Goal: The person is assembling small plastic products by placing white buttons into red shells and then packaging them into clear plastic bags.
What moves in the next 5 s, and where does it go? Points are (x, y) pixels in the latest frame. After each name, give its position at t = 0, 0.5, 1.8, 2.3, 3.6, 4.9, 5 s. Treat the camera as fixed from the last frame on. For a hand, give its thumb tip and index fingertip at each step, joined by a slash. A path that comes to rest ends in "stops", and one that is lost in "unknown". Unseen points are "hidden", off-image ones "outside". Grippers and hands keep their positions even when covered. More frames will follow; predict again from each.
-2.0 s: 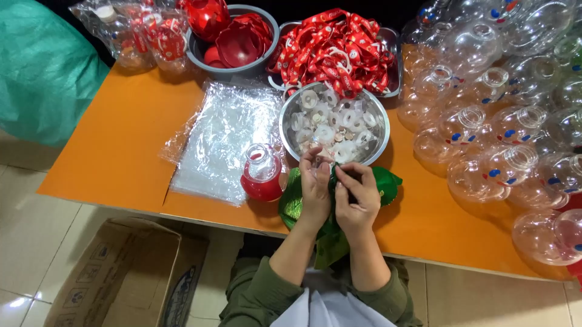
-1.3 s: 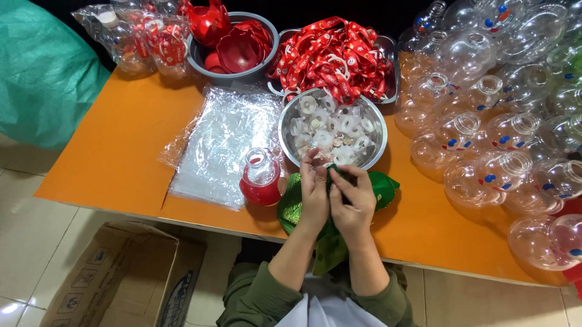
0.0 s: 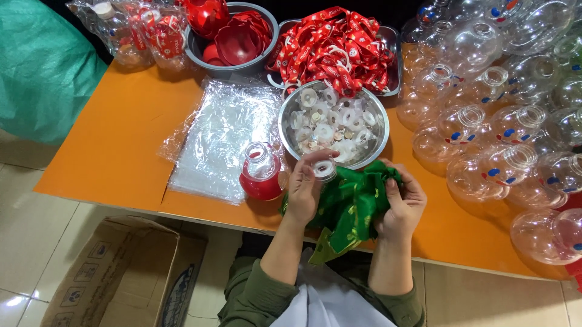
green cloth with gold trim: (350, 202) (345, 211) (341, 217) (340, 212) (346, 219) (371, 199) (374, 199)
left hand: (303, 167)/(326, 153) (323, 173)/(337, 153) (305, 159)/(327, 162) (320, 163)/(339, 153) (326, 176)/(338, 161) (313, 164)/(319, 150) (314, 164)/(320, 151)
right hand: (389, 178)/(392, 166) (354, 180)/(358, 176) (329, 192)/(326, 184) (344, 185)/(340, 182) (337, 191)/(329, 185) (349, 193)/(348, 180) (346, 195)/(345, 181)

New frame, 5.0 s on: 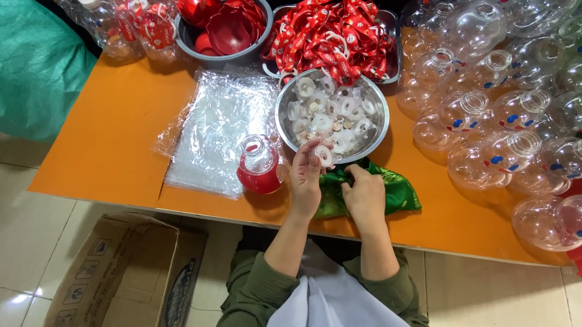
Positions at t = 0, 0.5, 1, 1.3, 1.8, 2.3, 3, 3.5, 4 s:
green cloth with gold trim: (375, 189) (376, 183) (376, 173) (375, 173) (364, 182) stops
translucent plastic cap with hole: (322, 155) (321, 155) (325, 153) (322, 152) (315, 150) stops
left hand: (313, 156)/(318, 142) (313, 156)/(317, 140) (331, 163)/(314, 146) (334, 161)/(313, 136) (323, 157)/(303, 136) (325, 155)/(305, 134) (324, 153)/(307, 134) stops
right hand: (346, 186)/(345, 172) (341, 190)/(347, 168) (336, 201)/(343, 179) (345, 200)/(343, 188) (350, 152)/(346, 152) (332, 135)/(337, 136) (325, 133)/(327, 140) (335, 123)/(333, 116) (354, 124)/(350, 111)

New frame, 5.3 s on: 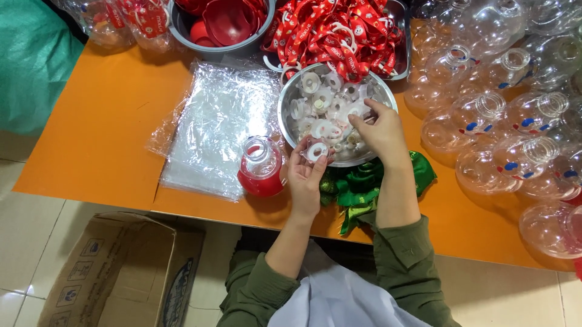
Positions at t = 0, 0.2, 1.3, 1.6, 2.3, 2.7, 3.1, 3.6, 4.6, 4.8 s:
translucent plastic cap with hole: (316, 152) (317, 152) (316, 157) (313, 168) (304, 164) (305, 162) (307, 161) (306, 162) (308, 161) (316, 162)
left hand: (324, 158)/(307, 137) (323, 157)/(307, 137) (323, 162)/(305, 143) (317, 173)/(302, 156) (300, 171)/(294, 156) (301, 169)/(295, 154) (304, 168)/(295, 153) (304, 167)/(297, 151) (303, 168)/(299, 152) (302, 166)/(308, 150)
right hand: (352, 119)/(365, 103) (358, 120)/(368, 101) (341, 141)/(341, 142) (325, 141)/(309, 138) (320, 131)/(320, 119) (348, 128)/(350, 117) (338, 122)/(342, 121) (325, 126)/(325, 121) (350, 130)/(352, 124) (353, 144)/(357, 137)

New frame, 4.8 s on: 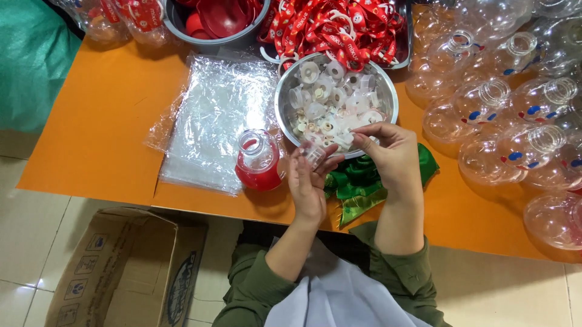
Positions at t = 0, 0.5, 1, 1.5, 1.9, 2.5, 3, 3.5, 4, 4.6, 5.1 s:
translucent plastic cap with hole: (314, 155) (313, 159) (314, 156) (314, 156) (315, 158) (313, 157) (321, 157) (329, 157) (344, 159) (337, 157) (338, 162)
small white plastic plug: hidden hidden hidden hidden hidden (335, 119) (362, 148) (345, 174) (345, 163) (333, 161) (335, 165)
left hand: (299, 160)/(305, 143) (298, 156)/(311, 158) (295, 151)/(308, 155) (297, 154)/(310, 154) (298, 155)/(311, 156) (296, 154)/(310, 155) (299, 156)/(317, 158) (306, 149)/(330, 154) (359, 182)/(342, 164) (338, 164)/(333, 157) (341, 171)/(339, 164)
right hand: (350, 136)/(355, 129) (350, 125)/(345, 120) (329, 108)/(330, 109) (330, 106)/(329, 107) (324, 112)/(328, 110) (337, 121)/(343, 113) (360, 143)/(373, 136) (346, 164)/(355, 160) (351, 155)/(358, 158) (341, 158)/(345, 159) (345, 159)/(343, 161)

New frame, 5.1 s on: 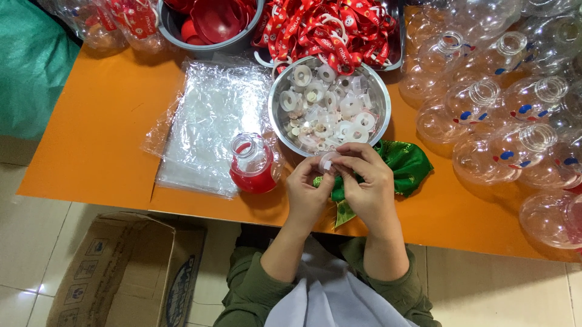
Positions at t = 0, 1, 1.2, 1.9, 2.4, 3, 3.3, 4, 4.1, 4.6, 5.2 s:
small white plastic plug: (326, 165) (335, 174) (329, 172) (332, 169) (331, 169) (325, 170) (328, 171) (332, 166) stops
left hand: (333, 171)/(331, 164) (333, 177)/(333, 168) (331, 174)/(331, 166) (336, 170)/(337, 161) (335, 170)/(338, 159) (331, 166)/(333, 164) (334, 166)/(335, 166) (336, 166)/(338, 153) stops
right hand: (336, 158)/(333, 161) (339, 168)/(335, 152) (334, 167)/(330, 151) (337, 169)/(337, 151) (340, 165)/(337, 148) (334, 165)/(331, 150) (334, 165)/(330, 150) (340, 168)/(337, 148) (342, 170)/(338, 150) (338, 166)/(334, 151) (339, 159)/(330, 142)

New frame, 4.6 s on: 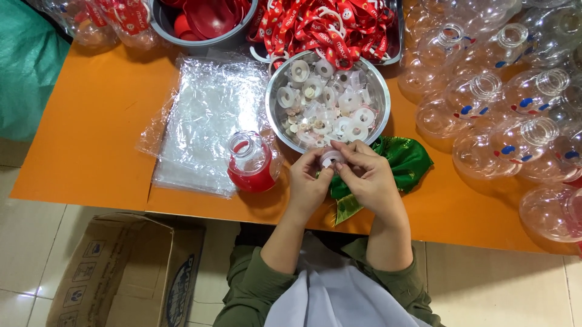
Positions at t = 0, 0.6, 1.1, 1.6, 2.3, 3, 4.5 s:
right hand: (336, 164)/(331, 149) (337, 156)/(327, 140) (346, 150)/(331, 142) (331, 160)/(338, 152) (336, 155)/(339, 155) (334, 162)/(348, 146) (339, 165)/(350, 151)

